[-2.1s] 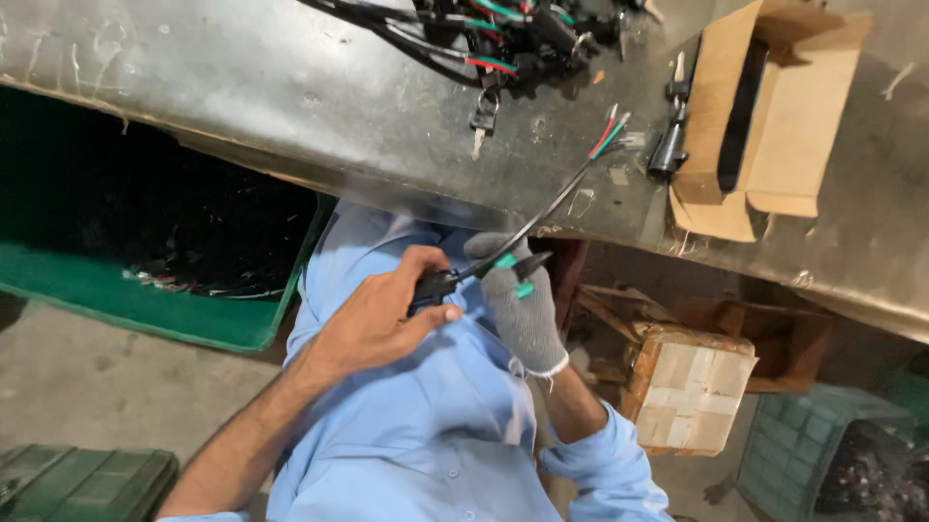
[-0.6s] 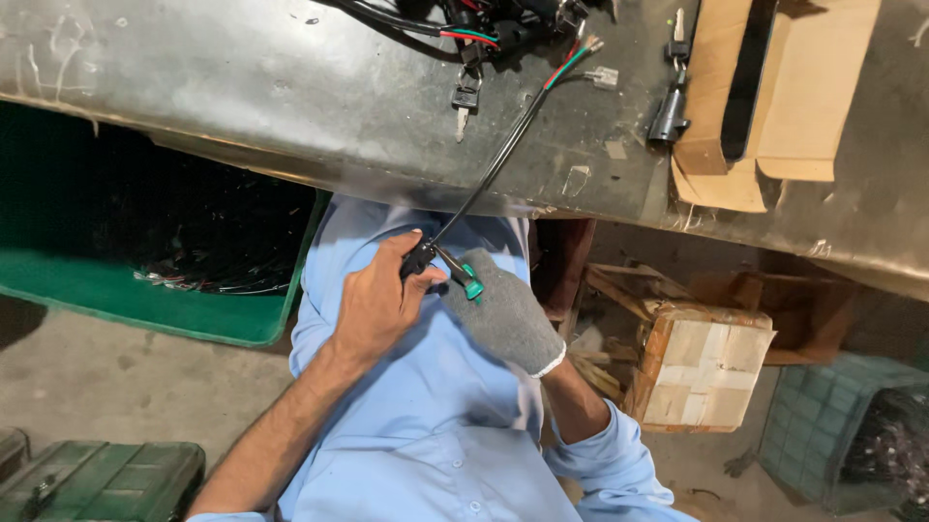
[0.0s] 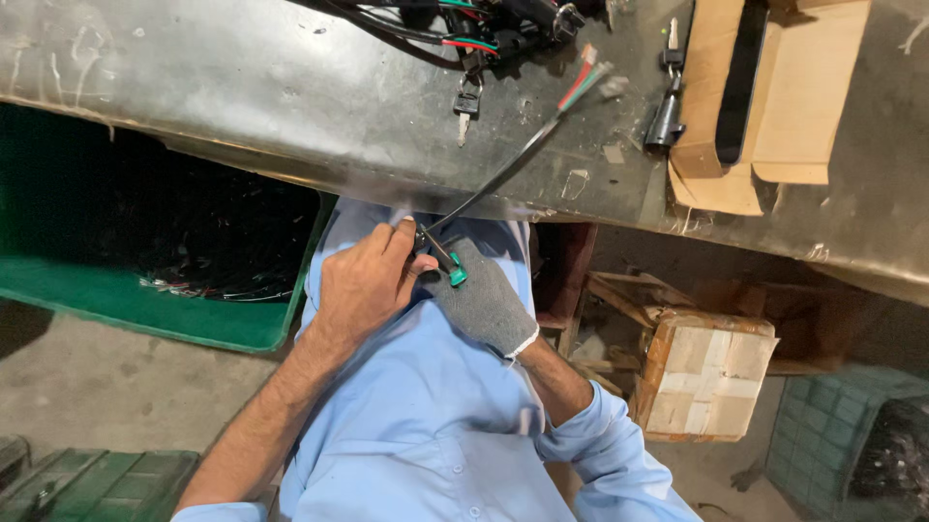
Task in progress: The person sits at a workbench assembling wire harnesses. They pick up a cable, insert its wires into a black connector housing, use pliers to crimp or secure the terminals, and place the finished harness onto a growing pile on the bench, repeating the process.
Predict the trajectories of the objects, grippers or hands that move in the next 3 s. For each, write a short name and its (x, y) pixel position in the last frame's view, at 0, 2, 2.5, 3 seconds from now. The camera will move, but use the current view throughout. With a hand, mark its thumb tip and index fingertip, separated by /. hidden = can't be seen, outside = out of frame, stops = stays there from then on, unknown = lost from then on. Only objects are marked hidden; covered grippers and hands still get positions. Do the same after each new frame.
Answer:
green-handled pliers: (451, 267) (499, 171) (495, 199) (489, 192)
pile of black wire harnesses: (464, 23) hidden hidden outside
right hand: (428, 279)/(440, 252) (478, 180)/(500, 142) (464, 200)/(495, 164) (455, 216)/(486, 156)

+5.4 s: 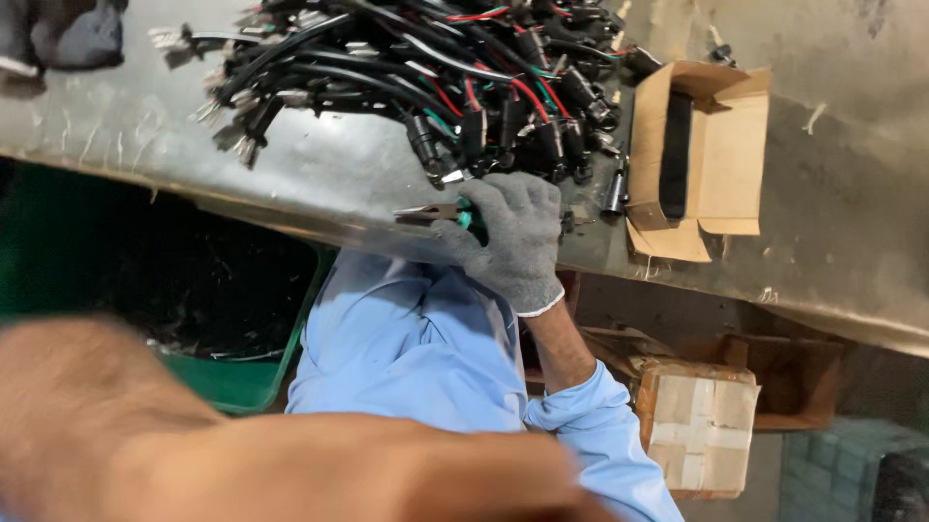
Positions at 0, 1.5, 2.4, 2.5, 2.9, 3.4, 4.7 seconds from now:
black ignition switch wire harness: hidden (553, 234) (442, 311) (433, 309) (403, 301) (523, 274) (515, 252)
left hand: outside (463, 301)/(460, 282) (412, 328)/(398, 311) (355, 280)/(330, 268) (314, 274)/(283, 262) (437, 329)/(430, 303) (448, 329)/(450, 310)
right hand: (437, 227)/(462, 189) (561, 242)/(527, 243) (464, 328)/(459, 306) (455, 327)/(453, 312) (446, 329)/(434, 311) (471, 299)/(460, 290) (461, 312)/(462, 300)

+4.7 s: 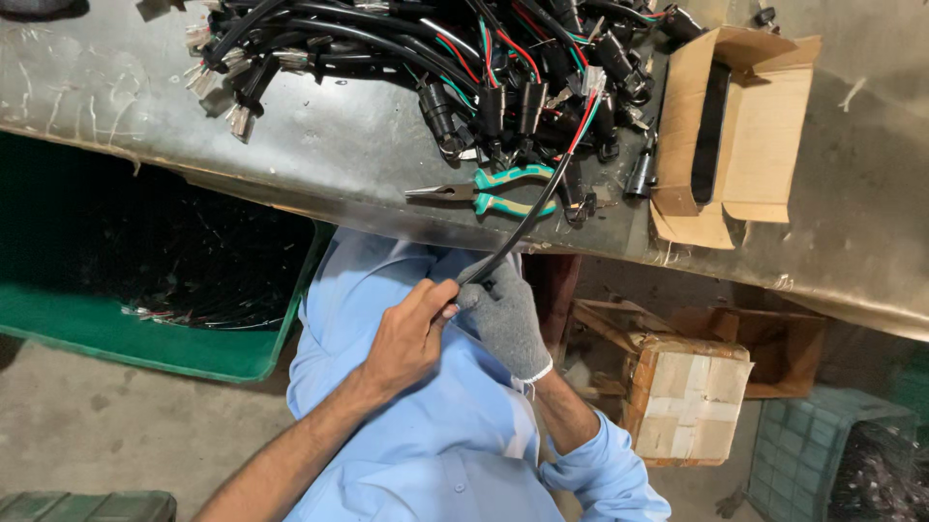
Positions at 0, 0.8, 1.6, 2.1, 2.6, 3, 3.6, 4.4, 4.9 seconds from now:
green-handled pliers: (485, 193) (475, 297) (469, 300) (469, 298) (456, 310) (446, 301) (455, 293) (466, 285) (483, 191)
black ignition switch wire harness: (523, 229) (522, 228) (519, 276) (501, 244) (489, 225) (492, 218) (493, 229) (398, 224) hidden
left hand: (452, 309)/(455, 289) (440, 327)/(420, 282) (431, 327)/(438, 305) (433, 316)/(420, 277) (430, 298)/(414, 265) (424, 284)/(408, 255) (420, 290)/(417, 269) (382, 273)/(354, 250) (314, 163)/(270, 135)
right hand: (465, 290)/(466, 278) (459, 307)/(456, 290) (455, 306)/(459, 276) (457, 315)/(457, 288) (436, 320)/(456, 303) (424, 312)/(440, 290) (437, 304)/(448, 275) (445, 295)/(457, 263) (463, 210)/(488, 170)

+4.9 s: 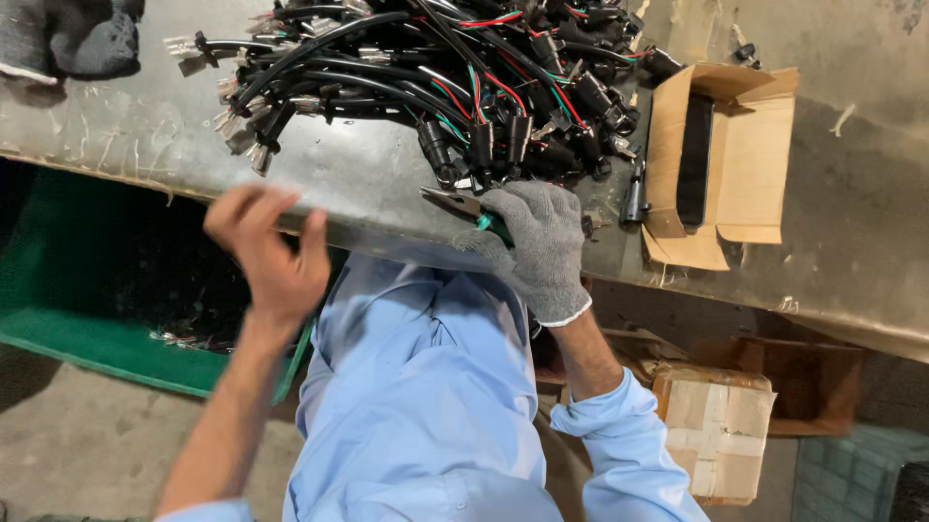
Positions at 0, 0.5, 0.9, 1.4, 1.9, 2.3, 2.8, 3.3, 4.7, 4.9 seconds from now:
black ignition switch wire harness: hidden hidden (400, 123) (460, 213) (542, 268) (440, 306) (435, 314) (513, 249) stops
right hand: (465, 236)/(488, 198) (650, 173)/(707, 150) (648, 154)/(725, 119) (481, 294)/(456, 282) (555, 272)/(514, 294) (484, 325)/(475, 305) (471, 342)/(467, 311) (475, 302)/(467, 296) (456, 325)/(468, 301) (465, 323)/(473, 312)

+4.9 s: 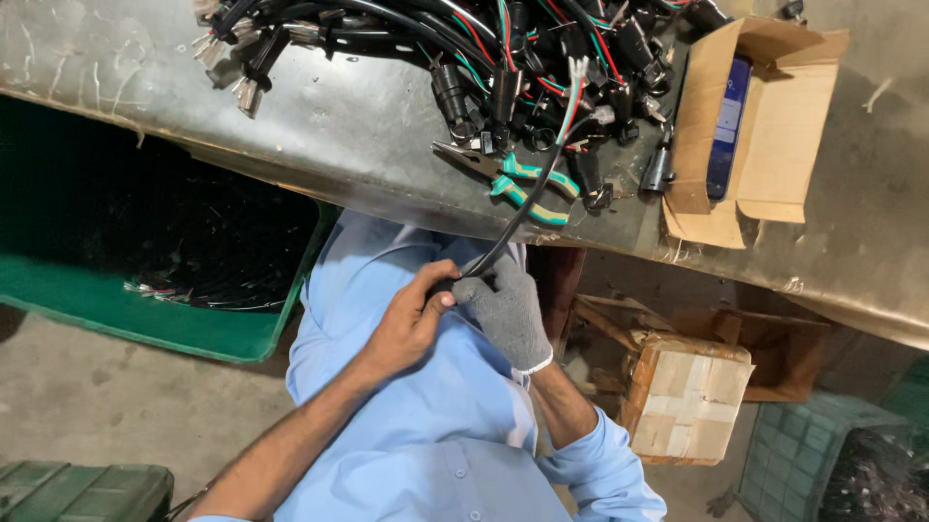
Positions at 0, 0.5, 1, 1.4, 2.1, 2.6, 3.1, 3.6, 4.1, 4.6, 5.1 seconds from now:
green-handled pliers: (505, 177) (502, 174) (447, 295) (460, 281) (454, 290) (441, 278) (451, 285) (450, 284) (489, 225) (506, 181) (522, 172)
black ignition switch wire harness: (523, 212) (511, 190) (510, 213) (516, 217) (502, 201) (499, 196) (505, 214) (508, 216) (155, 237) hidden hidden
left hand: (454, 293)/(459, 268) (420, 275)/(421, 249) (434, 304)/(414, 266) (431, 304)/(419, 279) (426, 280)/(415, 248) (418, 265)/(404, 233) (426, 285)/(412, 250) (436, 276)/(416, 241) (307, 227)/(247, 208) outside outside
right hand: (461, 288)/(470, 277) (499, 232)/(524, 195) (425, 300)/(432, 264) (447, 285)/(450, 267) (432, 301)/(450, 287) (421, 293)/(439, 276) (433, 292)/(440, 268) (431, 299)/(447, 275) (486, 227)/(488, 198) (477, 191)/(506, 155) (515, 177)/(542, 139)

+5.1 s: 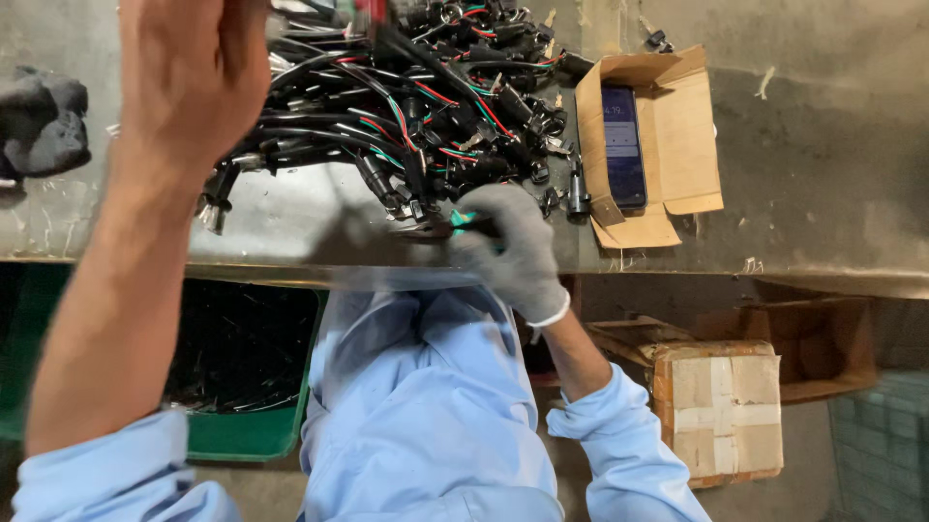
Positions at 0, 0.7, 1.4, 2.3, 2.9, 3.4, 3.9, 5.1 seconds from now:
black ignition switch wire harness: (385, 36) (508, 234) (525, 282) (415, 333) (362, 319) (496, 263) (508, 269) (485, 265)
left hand: (260, 41)/(264, 38) (451, 350)/(435, 290) (421, 322)/(432, 309) (383, 330)/(368, 323) (265, 314)/(244, 295) (425, 339)/(430, 323) (421, 337)/(427, 315) (428, 331)/(427, 310)
right hand: (457, 229)/(474, 192) (508, 272)/(477, 276) (490, 331)/(462, 317) (439, 347)/(431, 331) (431, 337)/(427, 313) (461, 314)/(458, 300) (449, 332)/(446, 312) (452, 315)/(448, 299)

